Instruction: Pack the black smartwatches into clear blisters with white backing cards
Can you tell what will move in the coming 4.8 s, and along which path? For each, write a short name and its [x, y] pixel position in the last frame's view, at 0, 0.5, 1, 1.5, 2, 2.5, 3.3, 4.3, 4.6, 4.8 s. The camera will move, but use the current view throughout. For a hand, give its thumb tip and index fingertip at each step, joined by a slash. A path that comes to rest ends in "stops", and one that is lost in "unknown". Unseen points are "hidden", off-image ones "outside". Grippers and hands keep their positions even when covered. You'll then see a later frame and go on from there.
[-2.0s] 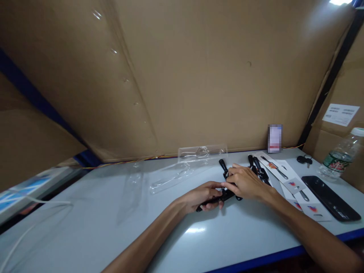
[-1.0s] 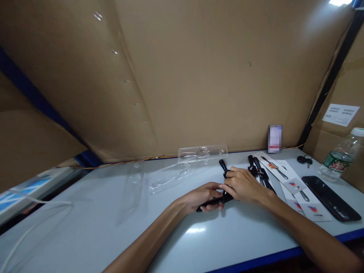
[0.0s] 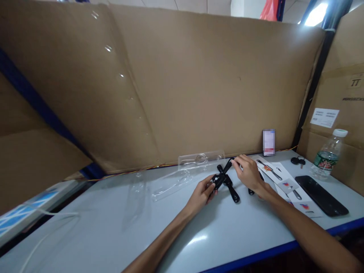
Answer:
black smartwatch: [220, 179] [222, 178] [223, 180] [220, 177] [222, 176] [219, 177] [241, 183] [238, 184] [237, 182] [238, 170]
clear plastic blister: [135, 197] [135, 197] [135, 197] [135, 197] [135, 197] [135, 197] [135, 197] [128, 192] [170, 179] [206, 187]
left hand: [220, 182]/[222, 179] [223, 184]/[218, 187] [224, 184]/[222, 187] [222, 182]/[221, 174] [222, 186]/[222, 180] [221, 182]/[217, 171] [203, 180]/[210, 176] [122, 188]/[121, 186] [167, 178]/[165, 168] [206, 175]/[203, 166]
right hand: [234, 160]/[234, 166] [225, 164]/[228, 176] [226, 164]/[228, 175] [218, 184]/[221, 178] [218, 184]/[219, 180] [223, 168]/[226, 171] [238, 171]/[238, 172] [235, 175]/[235, 176] [235, 171]/[235, 174] [235, 159]/[235, 166]

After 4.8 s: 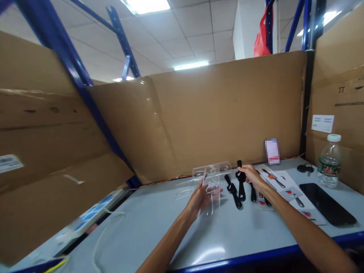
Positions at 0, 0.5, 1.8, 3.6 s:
black smartwatch: [241, 178] [224, 196] [229, 200] [226, 199]
clear plastic blister: [210, 193] [223, 210] [227, 214] [218, 214]
left hand: [212, 183]/[211, 175] [222, 182]/[230, 183] [238, 201]/[234, 187] [225, 183]/[236, 188]
right hand: [238, 169]/[238, 175] [230, 183]/[225, 182] [226, 177]/[233, 183] unknown

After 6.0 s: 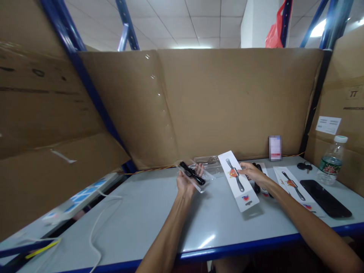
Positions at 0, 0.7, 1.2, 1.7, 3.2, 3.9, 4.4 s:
black smartwatch: [192, 174] [189, 173] [191, 171] [179, 171] hidden hidden hidden
clear plastic blister: [195, 176] [191, 175] [190, 171] [180, 169] hidden hidden hidden
white printed backing card: [238, 180] [238, 198] [231, 202] [211, 189] [211, 176] [155, 194] [167, 189]
left hand: [180, 171]/[193, 163] [176, 173]/[189, 163] [182, 171]/[194, 163] [174, 173]/[184, 166] [207, 170]/[209, 169] [148, 186]/[151, 190] [164, 175]/[157, 178]
right hand: [235, 172]/[236, 171] [231, 191]/[232, 193] [224, 190]/[228, 191] [222, 196]/[228, 201] [221, 190]/[222, 192] [253, 151]/[256, 158] [254, 150]/[258, 153]

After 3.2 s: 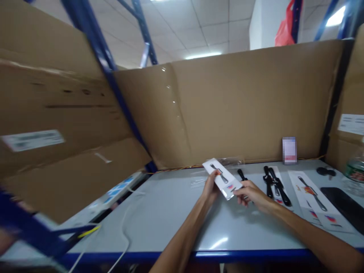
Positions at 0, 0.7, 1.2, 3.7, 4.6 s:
white printed backing card: [222, 178] [171, 193] [181, 188] [177, 192] [177, 192]
clear plastic blister: [198, 181] [198, 181] [198, 181] [216, 166] [229, 190]
left hand: [218, 172]/[220, 171] [166, 185]/[168, 189] [179, 176]/[173, 178] [215, 171]/[213, 172] [229, 174]/[232, 171]
right hand: [232, 193]/[232, 195] [264, 153]/[267, 161] [265, 152]/[269, 156] [285, 169]/[284, 168] unknown

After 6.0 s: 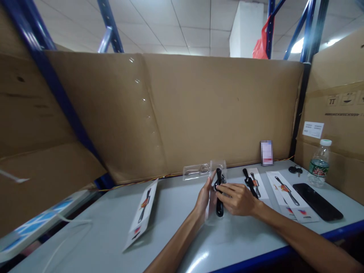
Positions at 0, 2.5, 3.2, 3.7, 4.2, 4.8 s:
black smartwatch: [219, 191] [198, 183] [216, 198] [197, 178] [188, 187] [192, 187]
clear plastic blister: [216, 194] [197, 185] [211, 201] [195, 175] [187, 187] [194, 188]
white printed backing card: [287, 193] [248, 212] [254, 195] [236, 219] [246, 231] [248, 225]
left hand: [215, 175]/[220, 170] [194, 175]/[196, 173] [211, 174]/[229, 182] [186, 173]/[200, 171] [175, 178]/[185, 177] [177, 178]/[190, 176]
right hand: [223, 199]/[215, 195] [225, 184]/[229, 185] [238, 174]/[239, 174] [224, 185]/[226, 186] [218, 205]/[223, 209] [220, 200]/[223, 203]

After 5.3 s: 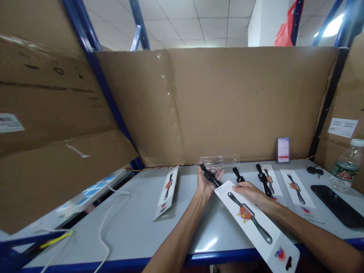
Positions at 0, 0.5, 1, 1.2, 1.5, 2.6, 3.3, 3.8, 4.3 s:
black smartwatch: [210, 175] [198, 170] [187, 165] [188, 165] hidden hidden hidden hidden hidden
clear plastic blister: [211, 175] [198, 170] [185, 166] [186, 166] hidden hidden hidden hidden hidden
white printed backing card: [253, 224] [227, 197] [214, 183] [214, 182] [215, 179] [195, 180] [187, 184] stops
right hand: [230, 188]/[235, 193] [234, 198]/[234, 203] [229, 193]/[234, 198] [229, 191]/[235, 198] [228, 189]/[233, 199] [257, 156]/[257, 165] [276, 165]/[276, 167] [285, 157]/[284, 162] [281, 172]/[287, 172]

